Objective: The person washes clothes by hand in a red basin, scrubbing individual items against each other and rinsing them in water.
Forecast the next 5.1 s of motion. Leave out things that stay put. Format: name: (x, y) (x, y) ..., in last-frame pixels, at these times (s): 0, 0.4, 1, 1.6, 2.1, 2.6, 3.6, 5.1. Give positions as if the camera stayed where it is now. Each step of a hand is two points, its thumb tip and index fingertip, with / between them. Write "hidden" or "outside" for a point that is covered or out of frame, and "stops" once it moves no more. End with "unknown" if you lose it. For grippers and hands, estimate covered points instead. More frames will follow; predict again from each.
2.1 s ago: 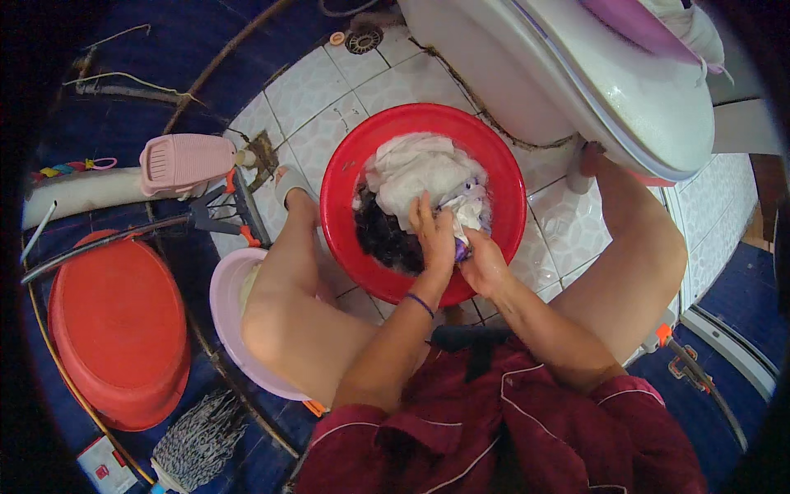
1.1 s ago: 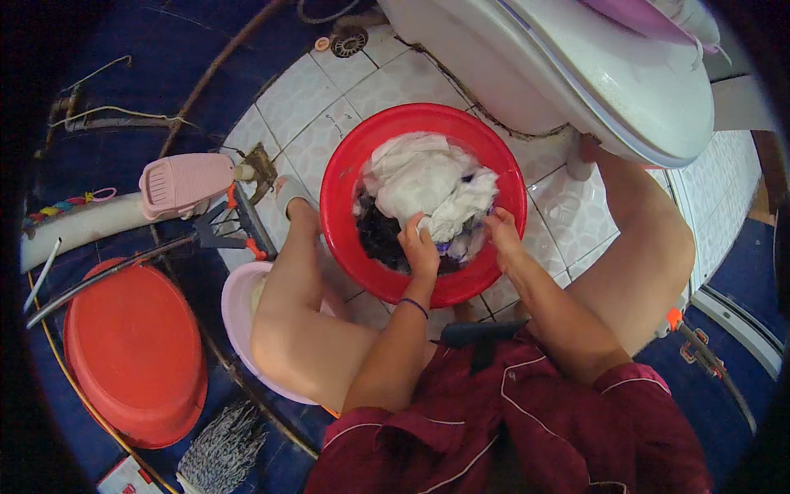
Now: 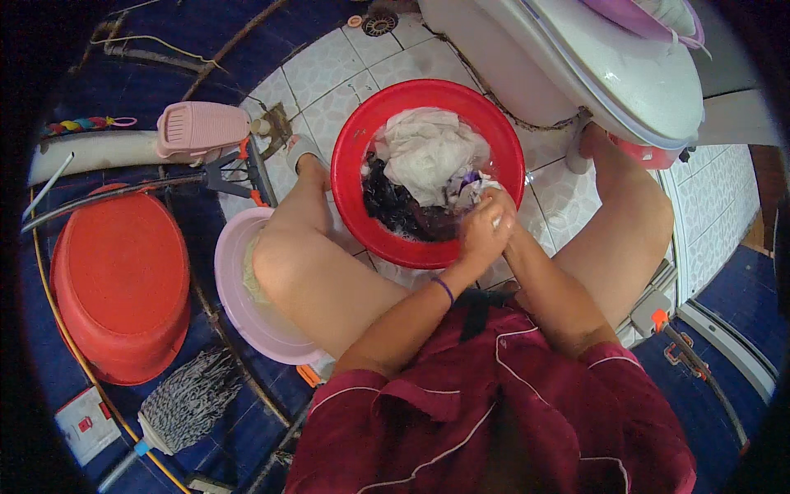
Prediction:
small white garment with purple trim: (479, 198) (468, 194) (463, 196) (488, 204) (498, 191) (468, 201) (484, 204) (443, 202)
left hand: (490, 203)/(483, 201) (465, 201)/(453, 164) (442, 224)/(451, 198) (516, 219)/(510, 199) (494, 187)/(490, 189) (450, 223)/(453, 212) (470, 184)/(464, 188) (426, 185)/(437, 187)
right hand: (471, 202)/(465, 198) (475, 197)/(468, 184) (475, 201)/(467, 183) (489, 177)/(465, 181) (493, 180)/(481, 179) (481, 187)/(487, 170) (488, 181)/(475, 181) (465, 201)/(464, 188)

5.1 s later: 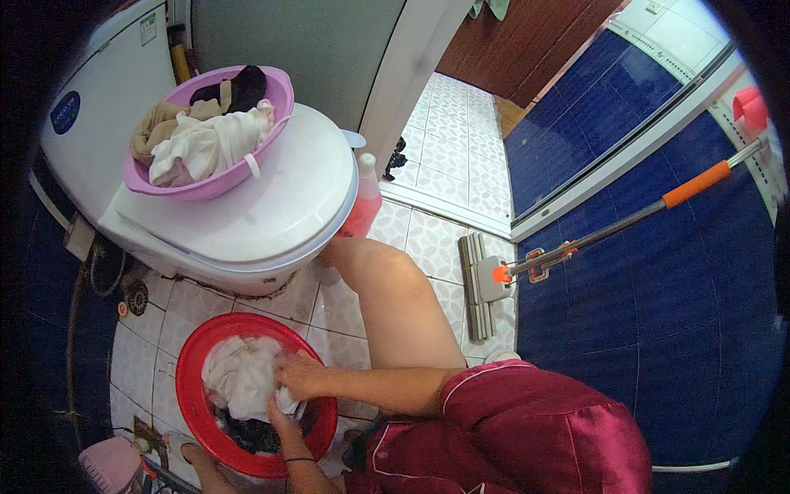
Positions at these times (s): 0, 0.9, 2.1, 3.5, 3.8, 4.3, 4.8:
small white garment with purple trim: (288, 398) (289, 384) (290, 384) (287, 372) (284, 366) (299, 375) (295, 376)
left hand: (269, 394)/(278, 387) (288, 390)/(275, 380) (291, 390)/(300, 396) (282, 396)/(276, 395) (312, 390)/(295, 383) (315, 399)/(306, 390) (298, 391)/(287, 383)
right hand: (293, 390)/(284, 380) (285, 365)/(279, 384) (284, 374)/(283, 386) (279, 376)/(279, 358) (289, 391)/(281, 370) (291, 405)/(283, 397) (294, 382)/(295, 371)

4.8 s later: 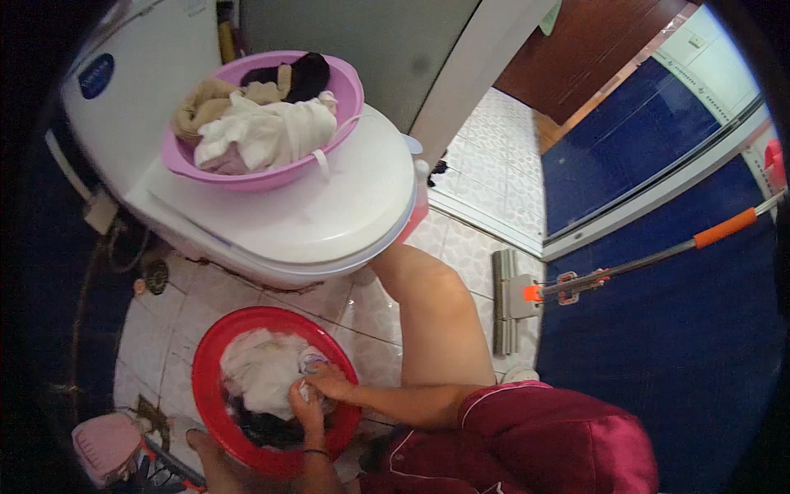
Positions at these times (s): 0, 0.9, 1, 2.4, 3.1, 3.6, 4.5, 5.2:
small white garment with purple trim: (310, 374) (320, 390) (323, 399) (308, 386) (291, 372) (295, 372) (311, 371) (298, 378)
left hand: (312, 390)/(301, 381) (346, 401)/(334, 396) (346, 404)/(328, 397) (304, 378)/(290, 366) (297, 375)/(280, 371) (307, 383)/(289, 370) (328, 405)/(310, 388) (307, 379)/(291, 371)
right hand: (307, 380)/(309, 369) (300, 359)/(296, 383) (290, 365)/(295, 389) (307, 403)/(289, 389) (315, 393)/(298, 372) (308, 371)/(296, 354) (317, 414)/(307, 407) (301, 368)/(299, 370)

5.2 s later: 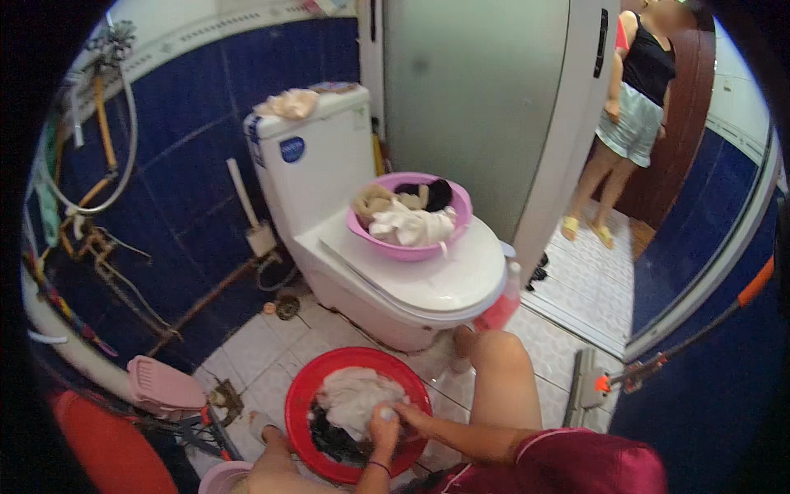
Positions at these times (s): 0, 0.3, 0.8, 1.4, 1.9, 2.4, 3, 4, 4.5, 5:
small white garment with purple trim: (389, 412) (407, 426) (406, 421) (381, 424) (386, 416) (395, 406) (405, 422) (418, 409) (403, 421) (410, 414)
left hand: (397, 414)/(386, 405) (421, 423)/(411, 417) (400, 418)/(397, 418) (383, 427)/(374, 422) (394, 420)/(387, 409) (395, 414)/(385, 404) (408, 449)/(398, 439) (397, 408)/(397, 411) (398, 437)/(396, 438) (419, 415)/(415, 416)
right hand: (396, 405)/(392, 410) (396, 408)/(388, 414) (396, 407)/(393, 412) (382, 431)/(379, 414) (389, 424)/(381, 401) (404, 406)/(401, 394) (401, 435)/(397, 422) (406, 400)/(399, 403) (400, 419)/(401, 402) (400, 400)/(393, 413)

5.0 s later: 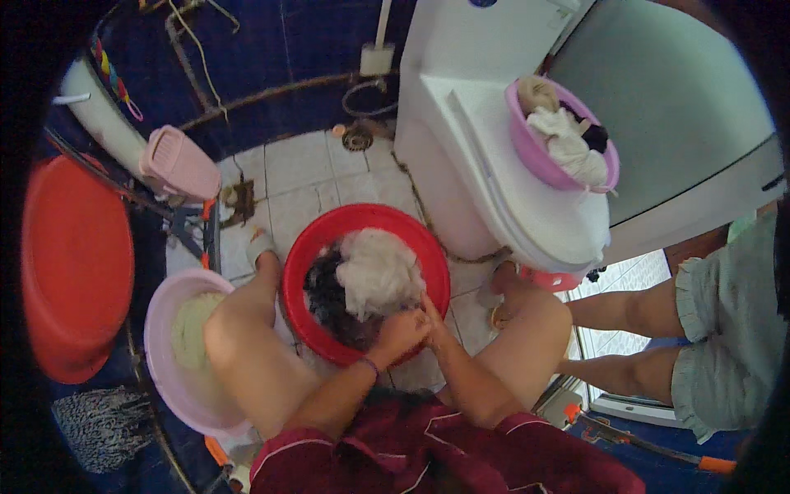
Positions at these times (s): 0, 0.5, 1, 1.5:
left hand: (430, 325)/(423, 322) (438, 318)/(434, 309) (422, 313)/(416, 312) (387, 334)/(393, 319)
right hand: (419, 296)/(402, 303) (430, 310)/(420, 308) (429, 297)/(417, 296) (417, 306)/(426, 294)

